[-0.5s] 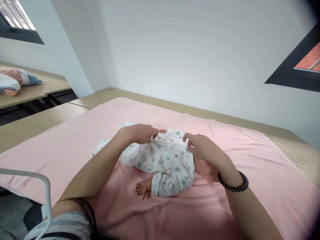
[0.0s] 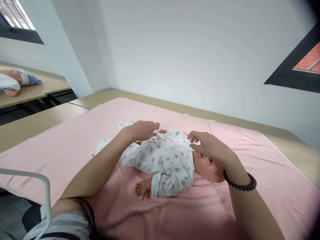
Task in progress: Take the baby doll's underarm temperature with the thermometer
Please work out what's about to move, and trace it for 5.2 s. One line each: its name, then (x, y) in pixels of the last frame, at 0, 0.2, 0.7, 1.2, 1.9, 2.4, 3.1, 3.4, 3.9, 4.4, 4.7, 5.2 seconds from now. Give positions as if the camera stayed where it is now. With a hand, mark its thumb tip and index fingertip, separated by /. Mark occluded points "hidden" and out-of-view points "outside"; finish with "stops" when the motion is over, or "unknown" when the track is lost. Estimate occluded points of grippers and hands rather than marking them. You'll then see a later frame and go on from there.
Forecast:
left hand: (157, 134)/(157, 132) (169, 126)/(169, 123) (167, 133)/(171, 133) (169, 133)/(172, 133) stops
right hand: (193, 144)/(189, 141) (198, 139)/(195, 137) (196, 135)/(187, 134) (193, 125)/(182, 127) unknown

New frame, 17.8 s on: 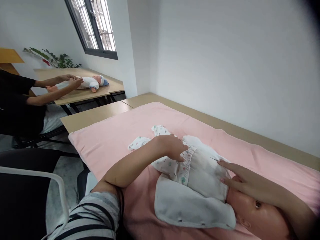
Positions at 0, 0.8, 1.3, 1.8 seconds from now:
left hand: (185, 161)/(184, 153) (195, 134)/(202, 119) (109, 71)/(105, 53) (118, 77)/(116, 61)

